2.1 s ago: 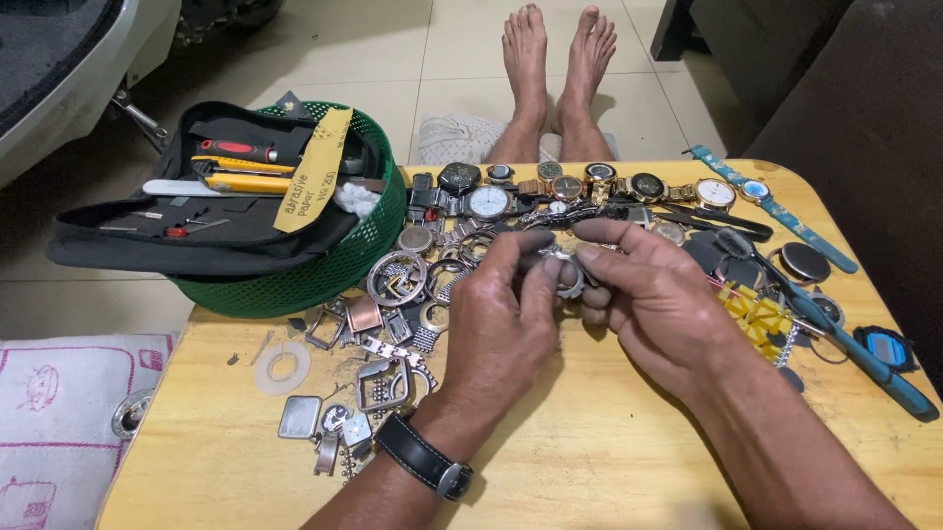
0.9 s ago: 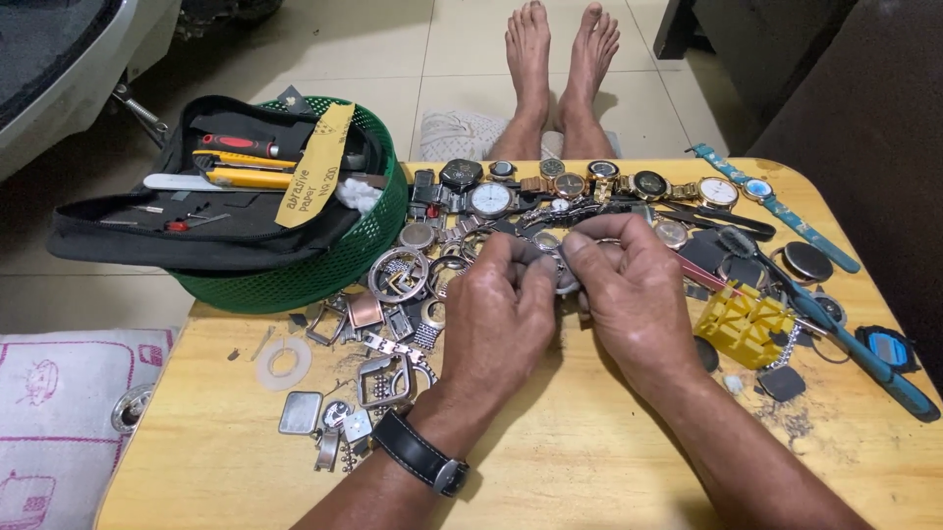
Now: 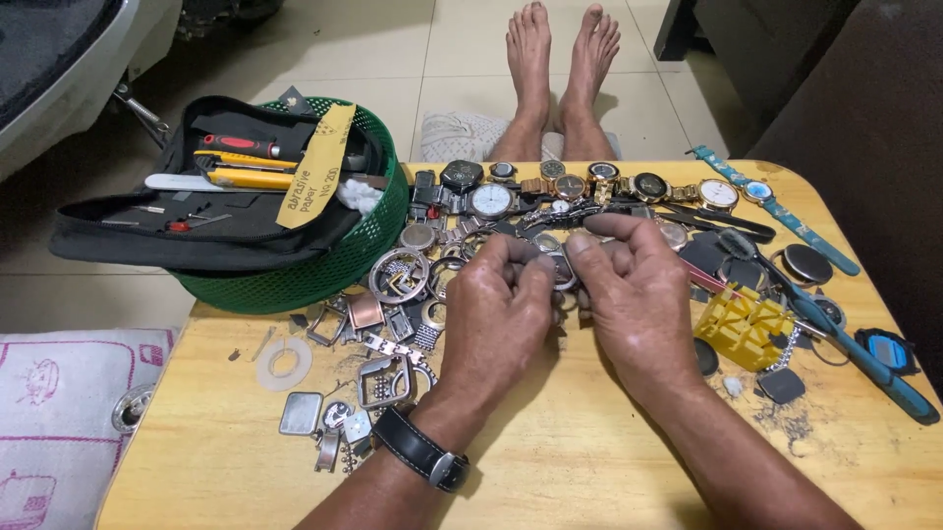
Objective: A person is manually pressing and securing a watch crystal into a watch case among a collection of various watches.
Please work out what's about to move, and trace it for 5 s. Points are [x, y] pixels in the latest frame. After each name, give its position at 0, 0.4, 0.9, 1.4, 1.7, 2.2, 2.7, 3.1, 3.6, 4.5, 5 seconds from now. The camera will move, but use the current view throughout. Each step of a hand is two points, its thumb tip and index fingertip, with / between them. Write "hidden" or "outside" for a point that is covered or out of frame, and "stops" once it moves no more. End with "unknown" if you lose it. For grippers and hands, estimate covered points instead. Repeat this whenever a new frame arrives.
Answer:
left hand: [538, 267]/[545, 265] [540, 265]/[553, 257] [558, 272]/[567, 268] [542, 261]/[556, 260] [553, 264]/[567, 263] [541, 260]/[560, 244] [545, 267]/[556, 262] [544, 261]/[554, 248] [541, 264]/[551, 257] [532, 258]/[542, 255] [544, 258]/[548, 253]
right hand: [580, 239]/[593, 224] [575, 246]/[584, 233] [574, 238]/[593, 218] [571, 254]/[586, 223] [576, 240]/[585, 221] [572, 247]/[586, 229] [580, 236]/[593, 224] [569, 248]/[589, 232] [577, 248]/[590, 230] [562, 247]/[578, 231] [592, 234]/[606, 221]

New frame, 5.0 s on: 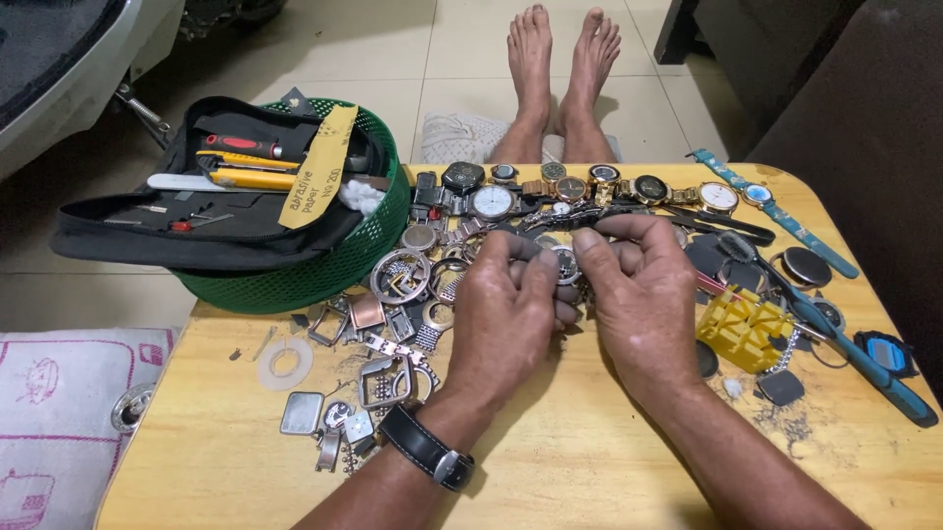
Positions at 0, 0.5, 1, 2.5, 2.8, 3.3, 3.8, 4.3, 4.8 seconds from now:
round silver watch case: [563, 266] [559, 269] [572, 270] [581, 280] [567, 274] [582, 280] [576, 278] [573, 274] [571, 271]
small dark piece of abrasive paper: hidden hidden hidden [557, 267] [531, 263] [550, 263] [550, 269] [535, 269] hidden
left hand: [545, 260]/[550, 255] [540, 255]/[551, 256] [555, 272]/[567, 245] [561, 281]/[567, 221] [546, 271]/[546, 234] [564, 279]/[565, 232] [560, 277]/[574, 245] [549, 275]/[558, 255] [553, 269]/[555, 264]
right hand: [593, 236]/[608, 223] [576, 258]/[599, 231] [593, 236]/[609, 226] [587, 243]/[592, 231] [578, 248]/[579, 237] [587, 238]/[583, 222] [582, 246]/[581, 226] [582, 247]/[588, 225] [580, 248]/[594, 229]

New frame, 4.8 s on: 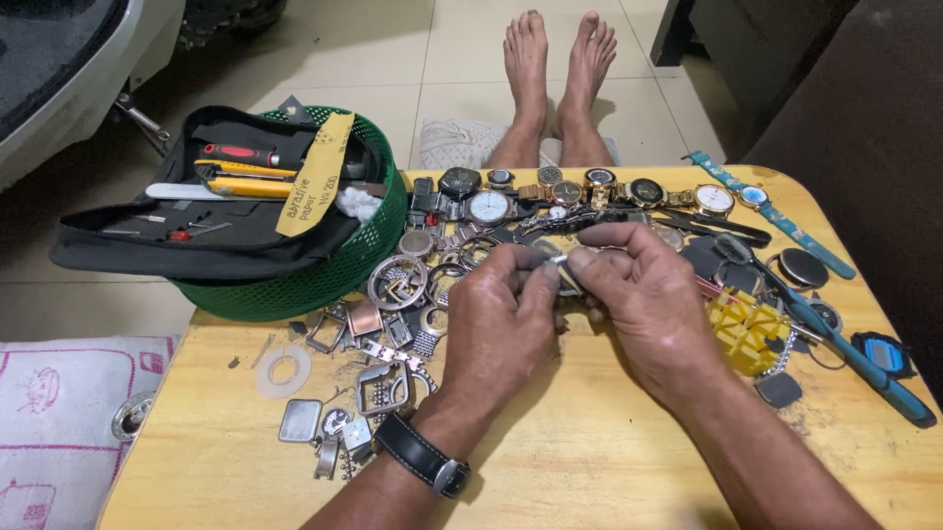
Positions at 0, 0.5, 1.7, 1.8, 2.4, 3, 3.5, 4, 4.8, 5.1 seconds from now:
right hand: [574, 250]/[588, 232] [588, 237]/[598, 224] [579, 254]/[599, 228] [578, 245]/[600, 228] [582, 277]/[584, 245] [571, 277]/[583, 262] [580, 250]/[591, 231] [585, 264]/[595, 243] [572, 263]/[579, 239] [575, 264]/[576, 237]

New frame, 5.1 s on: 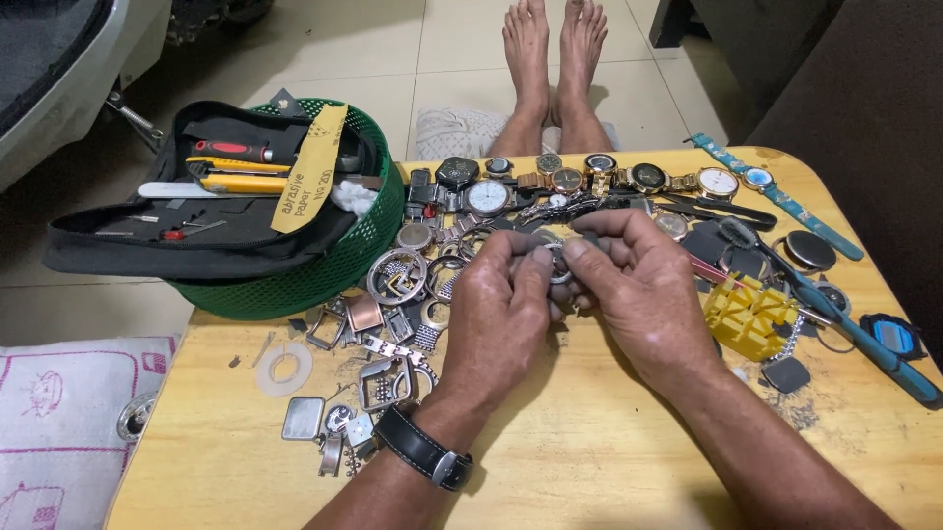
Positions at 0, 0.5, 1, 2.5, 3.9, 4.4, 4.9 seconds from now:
dark metal watch bezel ring: [448, 277] [448, 277] [448, 277] [448, 277] [448, 277] [469, 273] [460, 267]
left hand: [549, 262]/[559, 256] [558, 271]/[568, 263] [552, 267]/[561, 261] [550, 268]/[560, 264] [430, 329]/[418, 332] [451, 316]/[446, 310] [454, 322]/[431, 319]
right hand: [574, 255]/[575, 228] [584, 247]/[591, 220] [585, 267]/[582, 226] [585, 249]/[596, 226] [565, 272]/[573, 241] [560, 272]/[563, 248] [558, 274]/[562, 251]

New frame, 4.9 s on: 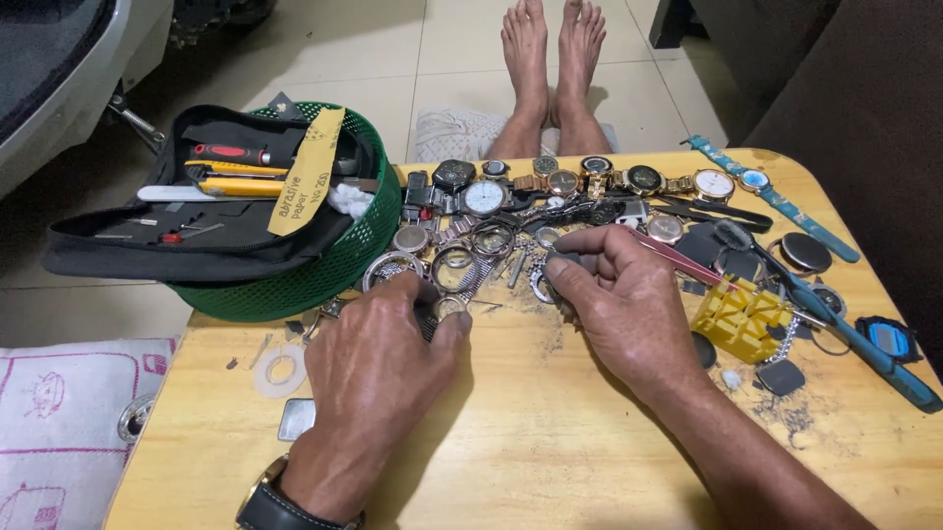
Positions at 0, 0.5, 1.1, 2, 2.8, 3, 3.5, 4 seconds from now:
gold-rimmed watch case with metal band stubs: [449, 311] [454, 312] [489, 314] [546, 307] [550, 311] [555, 311] [554, 312] [549, 303]
dark metal watch bezel ring: [455, 269] [466, 286] [505, 277] hidden [497, 277] stops
left hand: [449, 324]/[427, 321] [447, 326]/[437, 332] [491, 313]/[487, 290] [545, 329]/[523, 231] [556, 322]/[561, 312] [559, 322]/[564, 313] [561, 321]/[563, 316] [554, 316]/[559, 306]
right hand: [553, 275]/[557, 253] [549, 282]/[550, 260] [543, 295]/[541, 272] [559, 280]/[570, 245] [557, 275]/[563, 242] [565, 263]/[573, 246] [565, 268]/[570, 245] [554, 285]/[569, 236]

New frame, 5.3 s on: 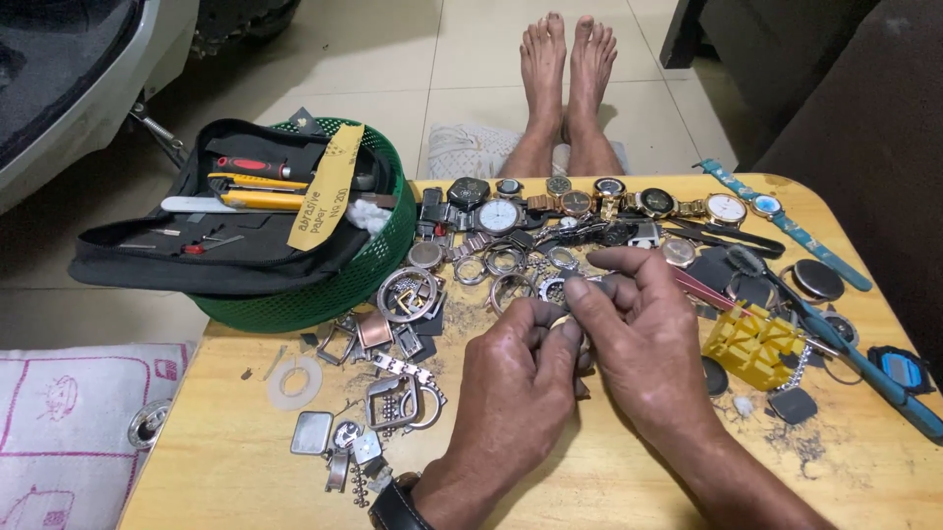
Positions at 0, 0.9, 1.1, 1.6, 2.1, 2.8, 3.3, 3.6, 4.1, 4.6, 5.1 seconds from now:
left hand: [579, 337]/[580, 340] [575, 337]/[588, 328] [575, 332]/[584, 333] [573, 333]/[583, 328] [570, 332]/[577, 321] [562, 329]/[574, 319] [553, 322]/[568, 315] [556, 323]/[566, 311] [559, 318]/[568, 327] [559, 324]/[571, 327] [554, 319]/[566, 313]
right hand: [575, 295]/[590, 258] [582, 287]/[581, 268] [584, 287]/[586, 269] [587, 282]/[588, 260] [578, 293]/[581, 274] [590, 288]/[590, 284] [578, 307]/[576, 276] [580, 302]/[584, 294] [574, 308]/[573, 303] [584, 298]/[581, 292] [576, 305]/[575, 304]

